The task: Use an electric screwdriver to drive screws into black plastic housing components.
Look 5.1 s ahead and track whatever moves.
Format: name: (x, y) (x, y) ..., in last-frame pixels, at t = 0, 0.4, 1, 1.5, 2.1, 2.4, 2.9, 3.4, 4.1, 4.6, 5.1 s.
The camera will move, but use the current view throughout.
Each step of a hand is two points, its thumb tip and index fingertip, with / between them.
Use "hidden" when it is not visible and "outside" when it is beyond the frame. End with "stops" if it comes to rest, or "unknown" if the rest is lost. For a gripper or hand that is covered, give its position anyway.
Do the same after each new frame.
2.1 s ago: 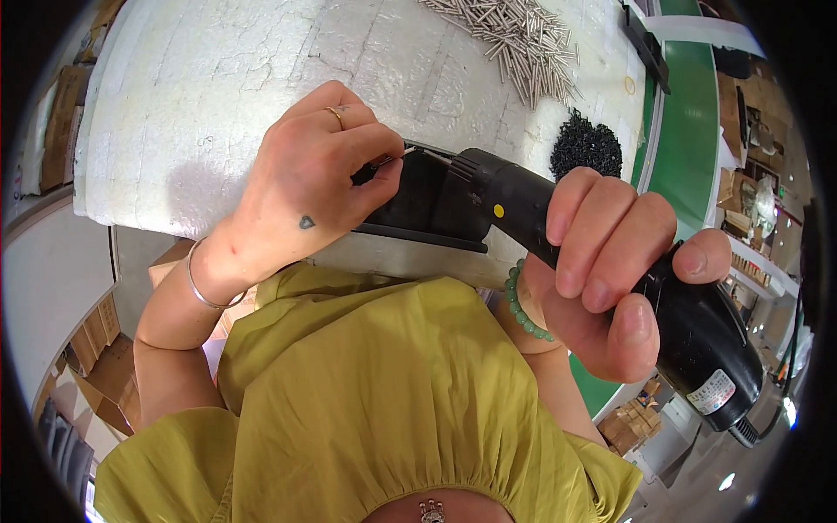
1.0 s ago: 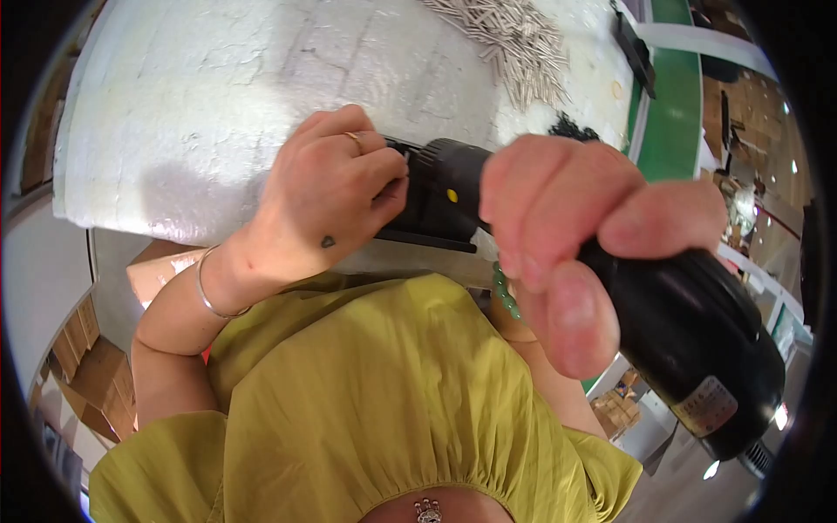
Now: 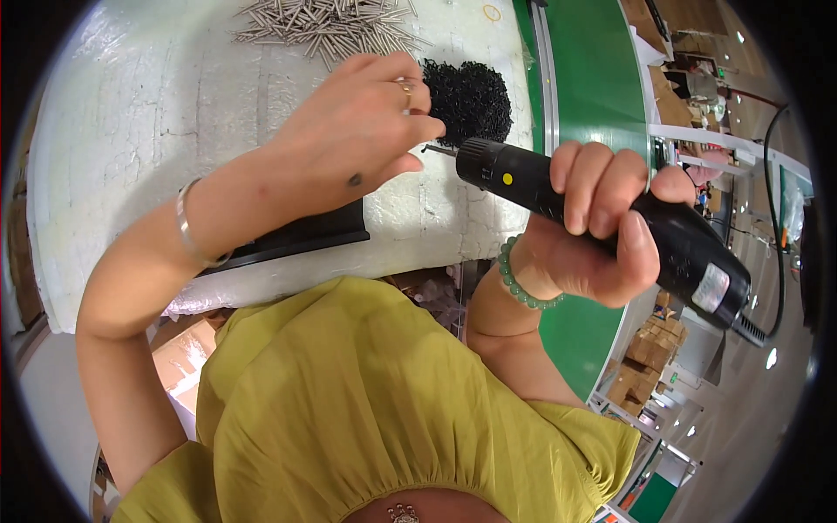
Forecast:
black electric screwdriver: (608, 216) (629, 216) (603, 215) (580, 216) (501, 215) (409, 220) (381, 214) (259, 215) (393, 161) (567, 118) (566, 146)
black plastic housing: (298, 235) (298, 235) (298, 235) (298, 235) (298, 235) (298, 235) (298, 235) (298, 235) (291, 215) (71, 135) (65, 155)
small metal spring: hidden hidden hidden hidden (282, 155) (274, 180) (277, 179) (283, 177) hidden hidden hidden
left hand: (411, 149)/(419, 131) (432, 132)/(430, 119) (404, 162)/(405, 148) (338, 91)/(349, 76) (271, 169)/(269, 158) (262, 193)/(260, 183) (263, 196)/(260, 185) (278, 198)/(263, 199) (287, 219)/(283, 166) (66, 164)/(65, 119) outside
right hand: (634, 225)/(678, 174) (668, 249)/(717, 204) (647, 267)/(687, 210) (605, 259)/(645, 206) (560, 288)/(620, 193) (446, 290)/(497, 164) (420, 276)/(450, 132) (264, 287)/(254, 174) (520, 220)/outside (612, 119)/(620, 68) (504, 142)/(526, 87)

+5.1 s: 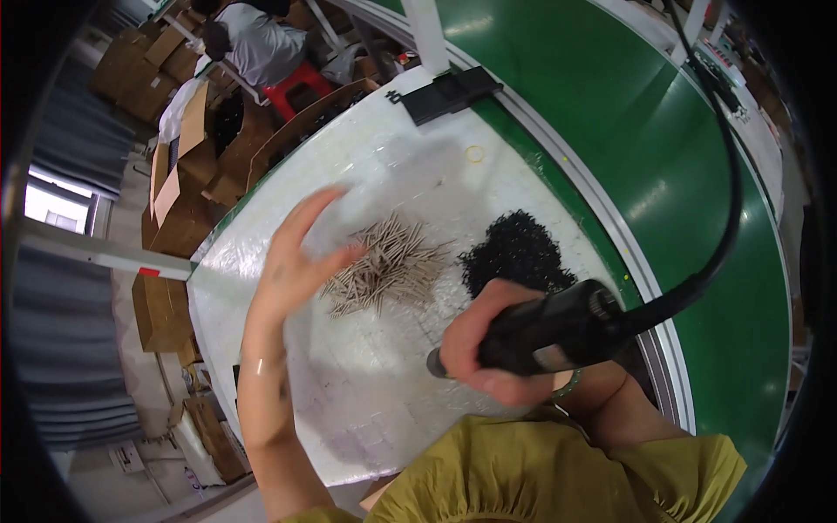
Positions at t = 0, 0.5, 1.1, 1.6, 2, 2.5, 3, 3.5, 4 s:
black electric screwdriver: (536, 336) (544, 268) (583, 321) (617, 344) (599, 384) (546, 430) (531, 414) (503, 426) (397, 447)
black plastic housing: (449, 95) (434, 96) (425, 391) (410, 407) stops
left hand: (361, 248)/(338, 192) (443, 117)/(416, 81) (433, 427)/(406, 367) (483, 350)/(492, 323) (481, 356)/(481, 349) (467, 365)/(467, 361) (394, 302)/(388, 295) (375, 307)/(370, 304) (392, 393)/(387, 389)
right hand: (475, 381)/(469, 332) (489, 320)/(479, 274) (574, 315)/(565, 263) (657, 341)/(664, 278) (654, 415)/(662, 371) (573, 477)/(587, 455) (558, 445)/(565, 411) (530, 452)/(527, 426) (422, 472)/(377, 449)

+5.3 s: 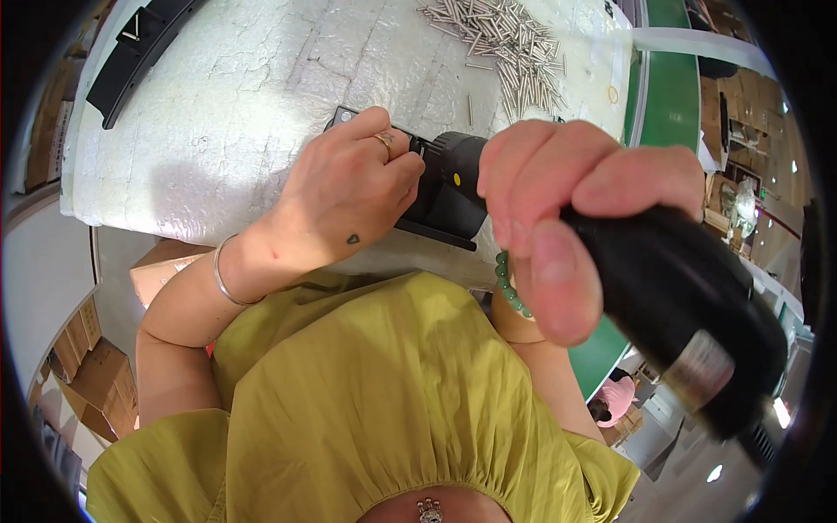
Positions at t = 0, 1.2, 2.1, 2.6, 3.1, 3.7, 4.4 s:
black electric screwdriver: (608, 261) (684, 270) (659, 333) (651, 311) (639, 287) (625, 279) (673, 280)
black plastic housing: (425, 199) (425, 199) (425, 199) (425, 199) (425, 199) (425, 199) (435, 214)
small metal spring: hidden hidden hidden (437, 152) (434, 166) (436, 169) (430, 174)
left hand: (406, 179)/(394, 184) (494, 176)/(528, 151) (468, 100)/(479, 87) (425, 155)/(442, 150) (411, 168)/(419, 162) (416, 176)/(417, 169) (413, 196)/(442, 164)
right hand: (544, 226)/(617, 168) (707, 279)/(739, 244) (663, 393)/(706, 364) (667, 362)/(709, 323) (642, 345)/(700, 285) (609, 317)/(675, 262) (695, 325)/(742, 281)

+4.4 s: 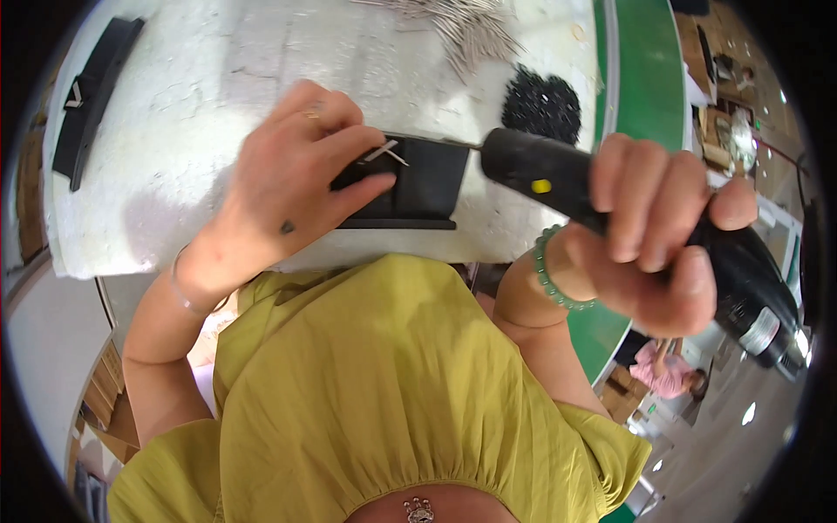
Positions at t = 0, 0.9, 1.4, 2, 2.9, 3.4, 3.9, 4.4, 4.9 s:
black electric screwdriver: (647, 222) (644, 243) (662, 267) (671, 289) (655, 265) (622, 238) (585, 196) (564, 186) (621, 183)
black plastic housing: (392, 190) (396, 160) (362, 166) stops
left hand: (369, 176)/(387, 139) (336, 198)/(382, 99) (517, 168)/(526, 161) (543, 165)/(546, 151) (392, 20)/(388, 15) (315, 128)/(320, 113) (308, 135)/(322, 120) (336, 158)/(342, 145) (338, 172)/(331, 154)
right hand: (684, 273)/(733, 218) (649, 226)/(667, 207) (679, 273)/(712, 245) (696, 334)/(725, 313) (683, 293)/(715, 260) (649, 291)/(717, 222) (606, 243)/(702, 147) (535, 195)/(611, 54) (468, 140)/(570, 49)

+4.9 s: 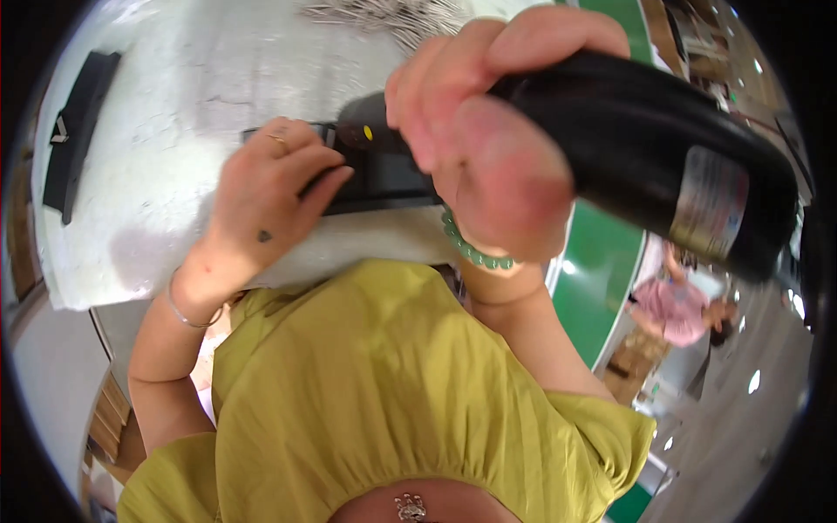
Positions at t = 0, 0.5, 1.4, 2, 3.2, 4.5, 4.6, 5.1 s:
black electric screwdriver: (582, 137) (648, 245) (663, 275) (671, 298) (651, 297) (575, 276) (572, 276) (550, 254)
black plastic housing: (373, 177) (384, 220) (371, 221) stops
left hand: (338, 176)/(331, 159) (336, 260)/(380, 178) (531, 175)/(538, 166) (568, 157)/(565, 183) (477, 163)/(489, 143) (330, 187)/(342, 177) stops
right hand: (460, 122)/(529, 44) (656, 225)/(675, 209) (683, 286)/(709, 265) (702, 340)/(723, 321) (663, 347)/(702, 315) (605, 337)/(665, 268) (600, 334)/(661, 263) (567, 297)/(635, 217)

